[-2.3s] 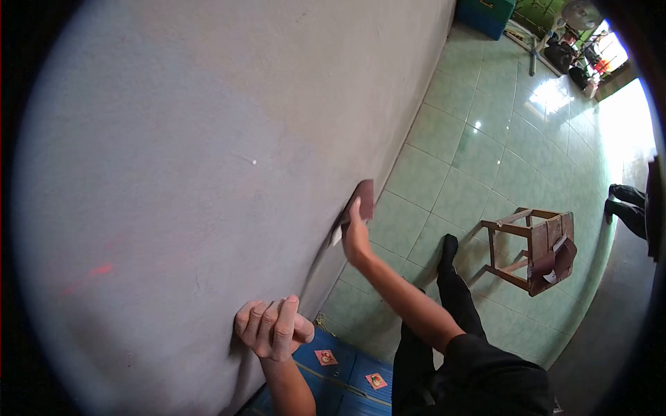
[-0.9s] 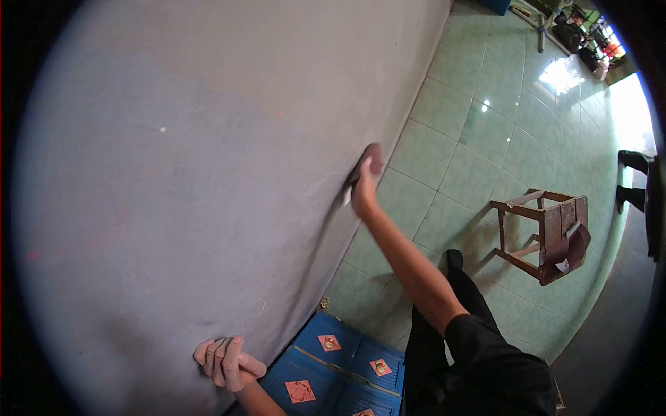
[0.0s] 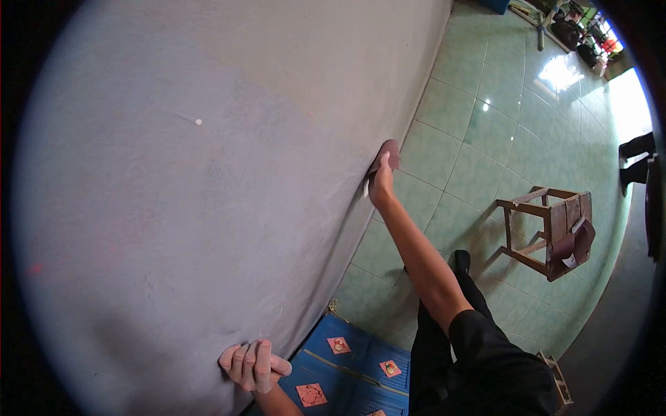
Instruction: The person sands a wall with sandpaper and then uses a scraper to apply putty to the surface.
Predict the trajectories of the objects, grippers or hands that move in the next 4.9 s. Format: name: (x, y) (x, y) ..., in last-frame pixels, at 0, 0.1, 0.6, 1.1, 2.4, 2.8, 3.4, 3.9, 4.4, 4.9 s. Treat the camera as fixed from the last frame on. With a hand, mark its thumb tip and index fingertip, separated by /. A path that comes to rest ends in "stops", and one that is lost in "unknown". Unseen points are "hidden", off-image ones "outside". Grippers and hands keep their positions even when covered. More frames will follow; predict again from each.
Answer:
folded brown sandpaper: (386, 158) (375, 174) (365, 191) (358, 204) (392, 133) (375, 149) (394, 116) (402, 97) (396, 94) (402, 119)
right hand: (386, 146)/(370, 145) (375, 166)/(361, 166) (365, 194)/(364, 183) (359, 189)/(366, 178) (393, 126)/(376, 129) (368, 152)/(367, 145) (390, 113)/(386, 115) (400, 93)/(388, 99) (391, 93)/(383, 90) (406, 104)/(389, 107)

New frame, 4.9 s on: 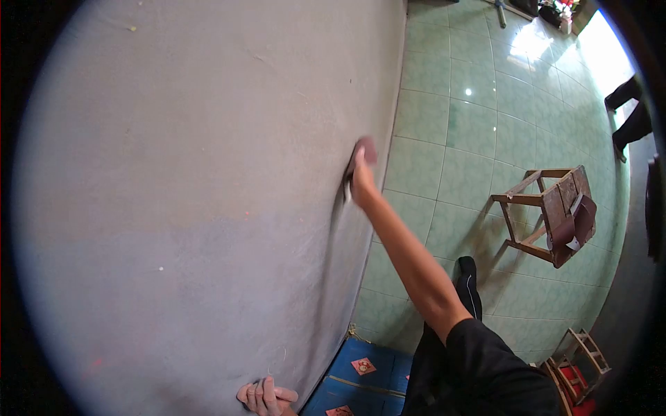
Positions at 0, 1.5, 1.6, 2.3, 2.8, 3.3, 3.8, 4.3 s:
folded brown sandpaper: (364, 155) (344, 249) (339, 261) (344, 255) (338, 274) (335, 280) (330, 292) (337, 281)
left hand: (272, 390)/(268, 379) (269, 385)/(265, 374) (271, 387)/(267, 375) (263, 414)/(258, 406) stops
right hand: (363, 141)/(351, 145) (341, 238)/(330, 235) (335, 249)/(324, 245) (336, 245)/(324, 241) (339, 263)/(328, 259) (330, 272)/(318, 266) (325, 282)/(315, 276) (332, 272)/(320, 266)

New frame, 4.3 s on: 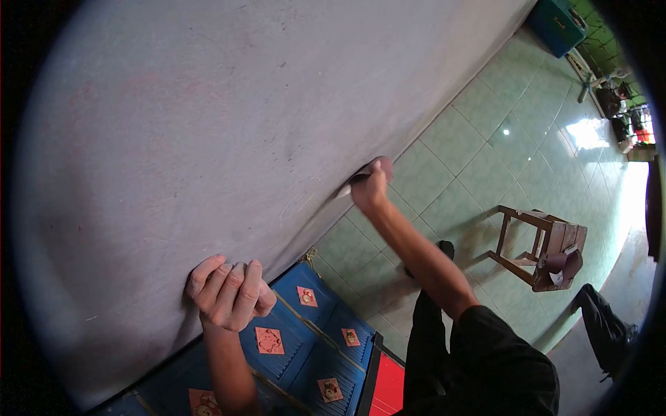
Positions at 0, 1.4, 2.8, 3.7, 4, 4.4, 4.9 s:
folded brown sandpaper: (374, 171) (351, 194) (348, 195) (328, 206) (342, 200) (357, 189) (351, 189)
left hand: (248, 278)/(252, 260) (221, 300)/(222, 285) (224, 293)/(225, 284) stops
right hand: (376, 157)/(363, 148) (359, 172)/(348, 164) (353, 174)/(345, 167) (335, 188)/(326, 175) (350, 183)/(340, 174) (365, 169)/(355, 162) (360, 170)/(348, 164)

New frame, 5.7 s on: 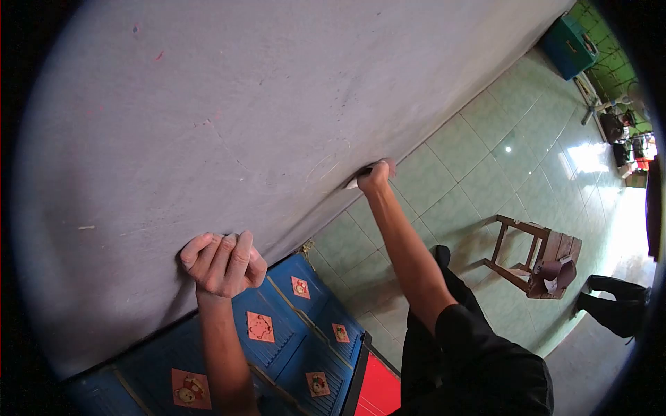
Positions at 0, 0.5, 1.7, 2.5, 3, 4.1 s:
folded brown sandpaper: (373, 171) (372, 172) (373, 160) (407, 138) (398, 148) (389, 277)
left hand: (241, 246)/(243, 231) (243, 243)/(245, 228) (246, 241)/(245, 225) (246, 241)/(246, 225) (248, 238)/(249, 223) (384, 285)/(388, 276)
right hand: (379, 151)/(369, 144) (381, 152)/(365, 146) (373, 152)/(380, 145) (408, 130)/(395, 126) (399, 135)/(403, 125) (393, 283)/(396, 269)

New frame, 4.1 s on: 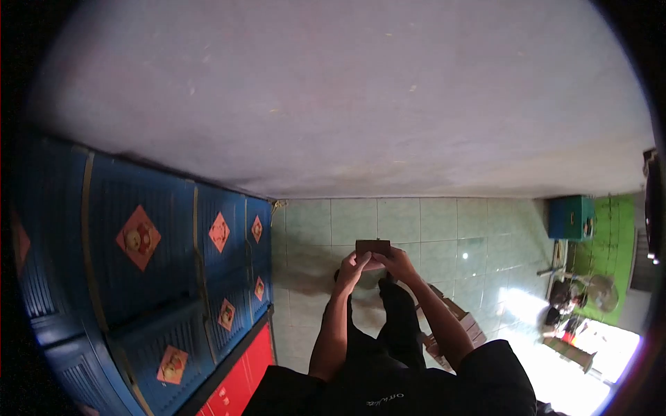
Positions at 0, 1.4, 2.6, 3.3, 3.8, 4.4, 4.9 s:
folded brown sandpaper: (373, 250) (386, 177) (356, 183) (368, 181) (368, 179) (402, 176) (403, 172)
left hand: (369, 251)/(369, 250) (382, 176)/(383, 176) (357, 176)/(361, 172) (365, 181)/(372, 174) (367, 177)/(369, 175) (397, 176)/(401, 168) (399, 174)/(395, 169)
right hand: (375, 254)/(379, 249) (438, 166)/(464, 151) (435, 173)/(473, 152) (442, 168)/(468, 151) (454, 165)/(457, 173) (457, 163)/(458, 172) (453, 166)/(463, 158)

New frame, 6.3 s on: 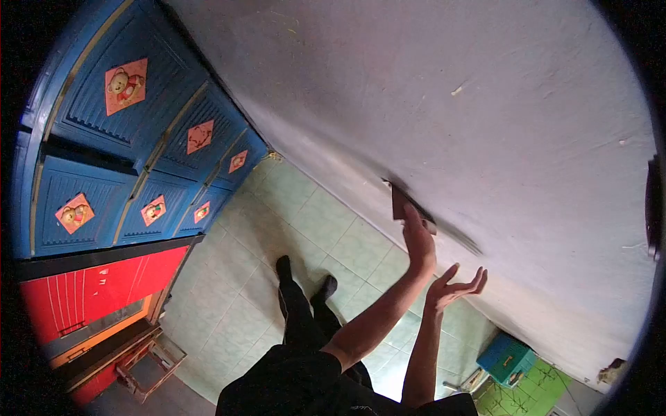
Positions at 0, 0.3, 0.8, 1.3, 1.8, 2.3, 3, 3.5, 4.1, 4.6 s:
folded brown sandpaper: (409, 206) (364, 187) (374, 187) (368, 186) (377, 189) (389, 198) (417, 220) (349, 169) (344, 172) (333, 164)
left hand: (401, 203)/(407, 198) (359, 175)/(375, 168) (370, 178)/(381, 169) (363, 171)/(376, 165) (374, 176)/(383, 171) (395, 192)/(392, 185) (418, 217)/(422, 211) (344, 156)/(348, 154) (336, 158)/(345, 158) (325, 152)/(335, 151)
right hand: (458, 263)/(484, 266) (485, 255)/(495, 250) (477, 252)/(490, 245) (481, 259)/(490, 249) (481, 259)/(489, 249) (482, 257)/(488, 248) (483, 257)/(487, 247) (479, 270)/(464, 257) (460, 258)/(449, 237) (458, 244)/(445, 215)

